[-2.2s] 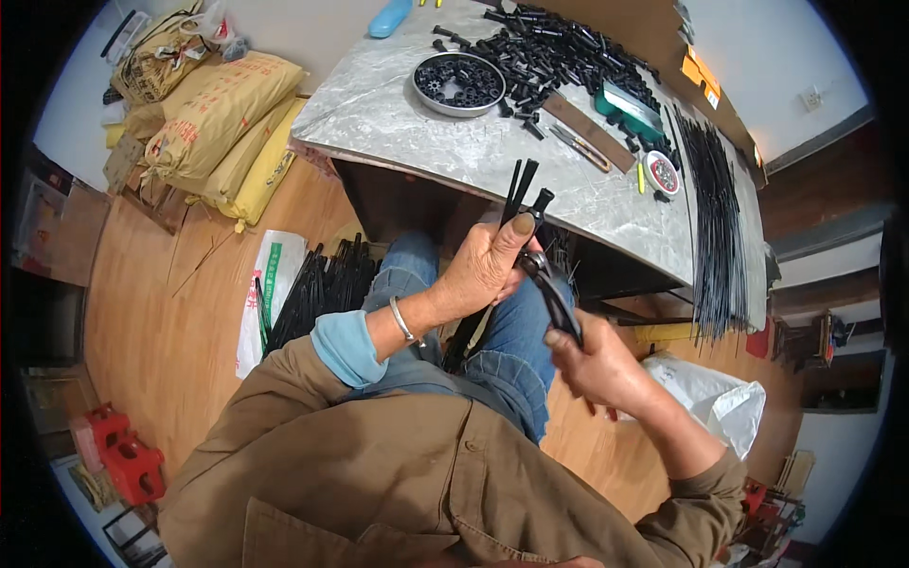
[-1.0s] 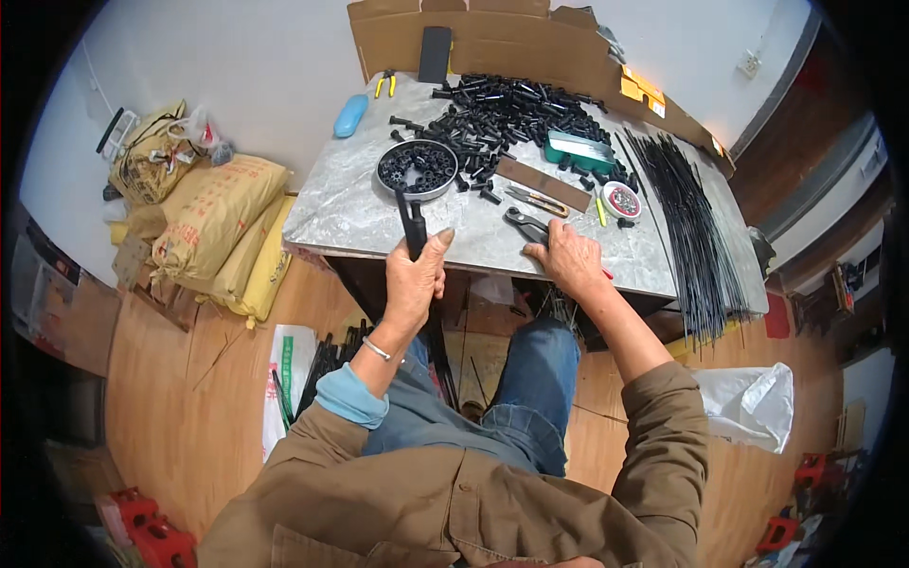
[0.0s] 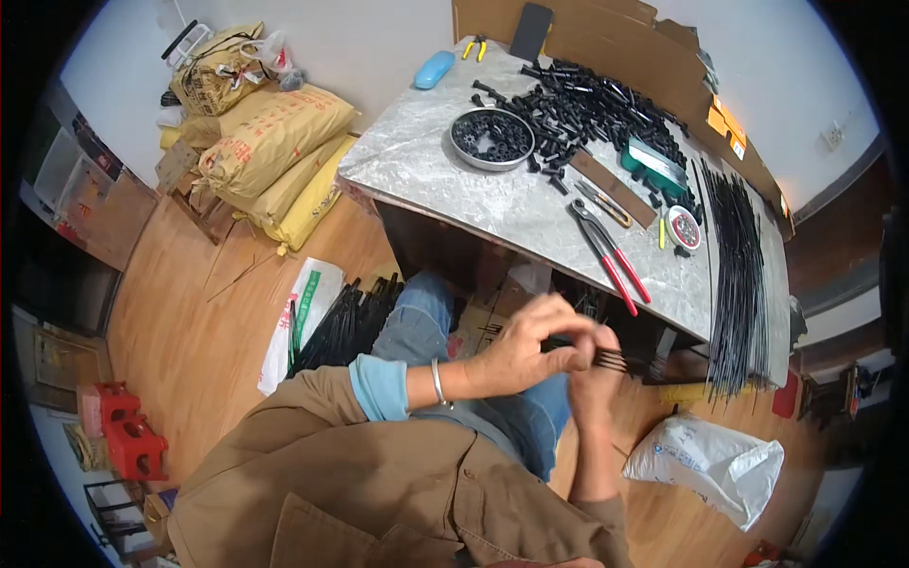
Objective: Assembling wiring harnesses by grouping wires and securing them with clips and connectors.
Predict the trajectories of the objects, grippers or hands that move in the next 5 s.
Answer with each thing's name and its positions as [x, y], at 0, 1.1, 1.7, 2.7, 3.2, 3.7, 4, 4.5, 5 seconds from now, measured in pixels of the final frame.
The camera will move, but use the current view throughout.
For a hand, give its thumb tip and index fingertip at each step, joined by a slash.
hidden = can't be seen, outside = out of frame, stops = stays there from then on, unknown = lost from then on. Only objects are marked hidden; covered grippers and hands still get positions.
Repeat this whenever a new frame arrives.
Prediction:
bundle of black ribs: [604, 358] [501, 348] [499, 326] [504, 302] [504, 317] stops
left hand: [586, 358]/[587, 323] [545, 310]/[519, 318] [522, 226]/[523, 237] [532, 222]/[541, 229] [531, 240]/[538, 243] [538, 239]/[544, 245] [535, 232]/[544, 245] [543, 232]/[542, 244] [545, 232]/[539, 246]
right hand: [581, 336]/[580, 338] [527, 324]/[531, 324] [521, 299]/[520, 296] [522, 272]/[517, 274] [522, 282]/[516, 287] stops

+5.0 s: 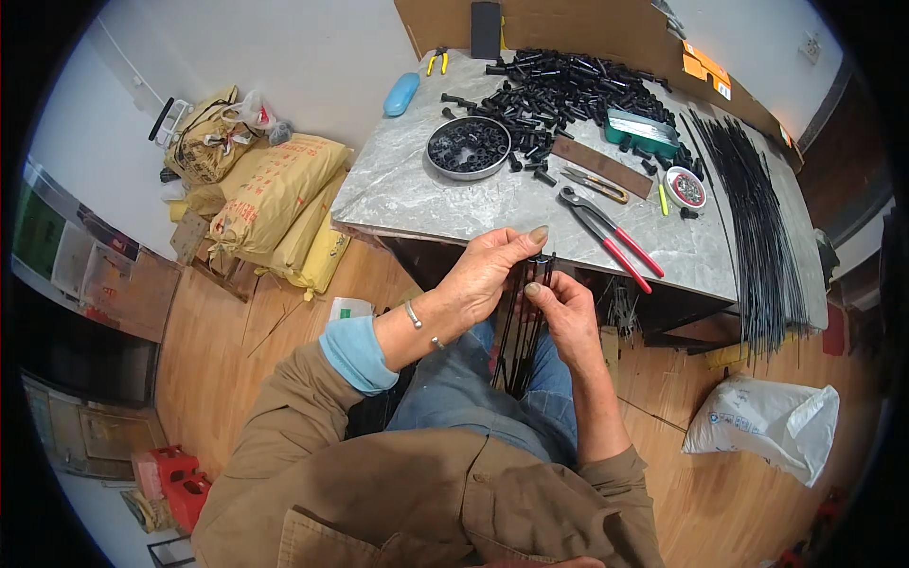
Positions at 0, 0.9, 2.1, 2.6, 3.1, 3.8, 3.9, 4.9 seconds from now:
red-handled pincers: [608, 234] [608, 234] [608, 234] [608, 234] [608, 234] [608, 234] [608, 234] [603, 263]
bundle of black ribs: [518, 325] [521, 324] [517, 329] [508, 334] [506, 340] [508, 328] [511, 328] [496, 304]
left hand: [536, 231]/[533, 246] [541, 257]/[542, 243] [546, 257]/[536, 247] [528, 276]/[528, 263] [533, 285]/[528, 294] [506, 258]/[520, 291] [506, 258]/[519, 294] [488, 248]/[525, 283]
right hand: [531, 285]/[527, 289] [545, 278]/[537, 283] [528, 276]/[538, 296] [526, 286]/[530, 297] [518, 297]/[526, 312] [526, 278]/[537, 292] [526, 278]/[535, 294] [609, 282]/[624, 275]

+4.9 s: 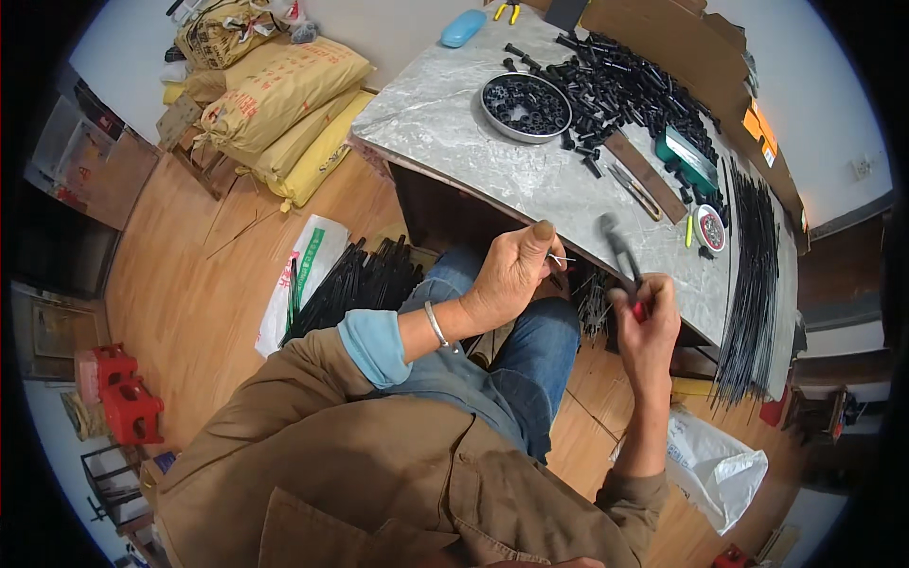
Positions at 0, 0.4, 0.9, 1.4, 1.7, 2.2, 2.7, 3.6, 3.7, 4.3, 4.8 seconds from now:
red-handled pincers: [628, 273] [624, 297] [571, 339] [579, 330] [564, 364] [565, 345] [568, 352] [564, 344] [538, 382] [717, 226] [727, 226]
bundle of black ribs: [528, 284] [529, 288] [515, 318] [500, 330] [499, 328] [499, 326] [500, 325] [504, 320] [482, 293] [525, 245] [535, 245]
left hand: [547, 225]/[558, 269] [552, 227]/[552, 260] [562, 238]/[556, 268] [552, 242]/[545, 275] [558, 253]/[548, 284] [546, 246]/[543, 286] [547, 245]/[543, 289] [553, 229]/[548, 285] [518, 191]/[528, 248] [528, 194]/[544, 257] [540, 198]/[556, 258]
right hand: [628, 292]/[646, 292] [645, 314]/[654, 302] [571, 375]/[573, 348] [579, 359]/[587, 334] [560, 384]/[565, 391] [558, 359]/[544, 361] [565, 359]/[544, 369] [554, 345]/[554, 381] [528, 405]/[528, 418] [714, 231]/[720, 231] [721, 228]/[727, 230]

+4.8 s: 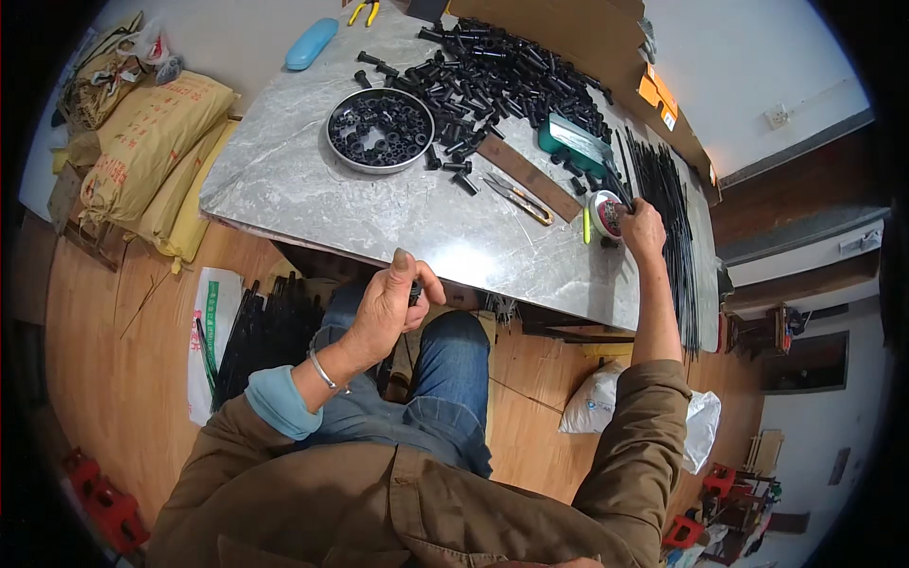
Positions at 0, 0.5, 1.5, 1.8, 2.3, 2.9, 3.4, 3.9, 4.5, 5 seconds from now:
red-handled pincers: [629, 206] [645, 203] [505, 308] [498, 313] [485, 294] [471, 308] [456, 310] [460, 308] [430, 324] [458, 347]
bundle of black ribs: [409, 301] [427, 357] [409, 403] [405, 400] [397, 395] [388, 388] [386, 394] [385, 392] [376, 387] [365, 387]
left hand: [402, 250]/[437, 304] [449, 304]/[479, 319] [432, 327]/[460, 319] [439, 347]/[463, 315] [443, 360]/[447, 314] [379, 322]/[415, 289] [382, 312]/[416, 283] [387, 312]/[418, 282] [381, 306]/[412, 292] [356, 280]/[405, 319]
right hand: [623, 208]/[629, 207] [629, 205]/[634, 213] [482, 293]/[462, 300] [481, 299]/[456, 308] [458, 292]/[453, 298] [441, 301]/[426, 305] [420, 307]/[406, 310] [425, 307]/[414, 307] [400, 329]/[402, 307] [427, 360]/[420, 330]

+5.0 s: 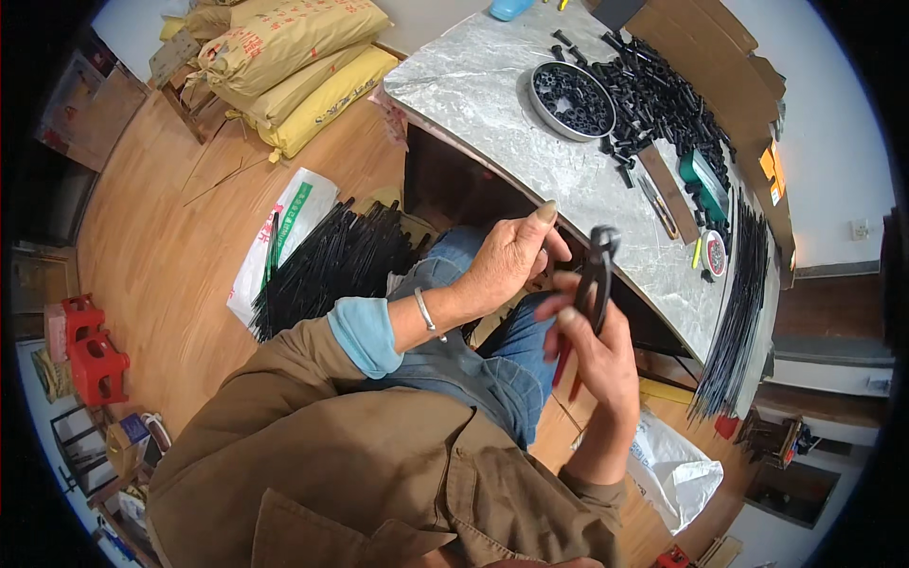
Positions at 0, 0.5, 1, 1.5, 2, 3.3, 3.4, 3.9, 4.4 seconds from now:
red-handled pincers: [589, 305] [578, 359] [598, 356] [613, 278] [655, 242] [670, 265] stops
bundle of black ribs: [503, 310] [510, 324] [506, 329] [506, 285] hidden hidden hidden hidden hidden
bundle of black ribs: hidden hidden hidden hidden hidden [754, 295] [769, 290] [738, 287] [832, 248]
left hand: [550, 206]/[558, 262] [574, 243]/[561, 290] [577, 242]/[560, 295] [558, 135]/[567, 135] [351, 163]/[344, 164] [405, 240]/[401, 242] [412, 243]/[411, 246] [435, 270]/[434, 261] [663, 327]/[650, 345]
right hand: [572, 303]/[569, 277] [552, 355]/[543, 368] [574, 357]/[566, 359] [586, 280]/[601, 284] [620, 240]/[651, 244] [751, 299]/[754, 307] [763, 294]/[766, 304] [737, 299]/[737, 304] [833, 256]/[837, 260]

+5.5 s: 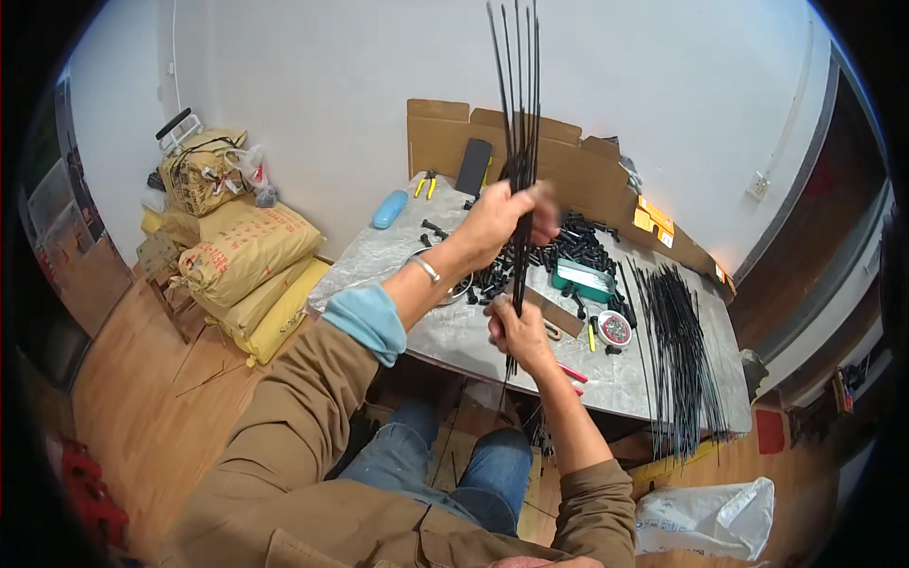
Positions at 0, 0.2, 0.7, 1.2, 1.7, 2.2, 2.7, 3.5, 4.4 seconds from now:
red-handled pincers: [560, 372] [560, 372] [560, 372] [560, 372] [541, 362] [577, 360] stops
bundle of black ribs: [521, 199] [552, 146] [500, 209] [511, 241] [521, 244] [524, 260] [521, 256] [502, 359] [525, 334]
left hand: [539, 186]/[548, 193] [574, 99]/[588, 114] [522, 214]/[524, 220] [524, 195]/[530, 211] [537, 236]/[547, 239] [538, 274]/[549, 275] [533, 262]/[546, 266] [508, 374]/[519, 379] [501, 401]/[534, 332]
right hand: [498, 299]/[489, 318] [515, 233]/[502, 255] [480, 299]/[474, 315] [496, 329]/[493, 318] [546, 376]/[556, 360] [558, 313]/[558, 303] [542, 304]/[540, 290] [550, 320]/[543, 271] [510, 338]/[500, 338]

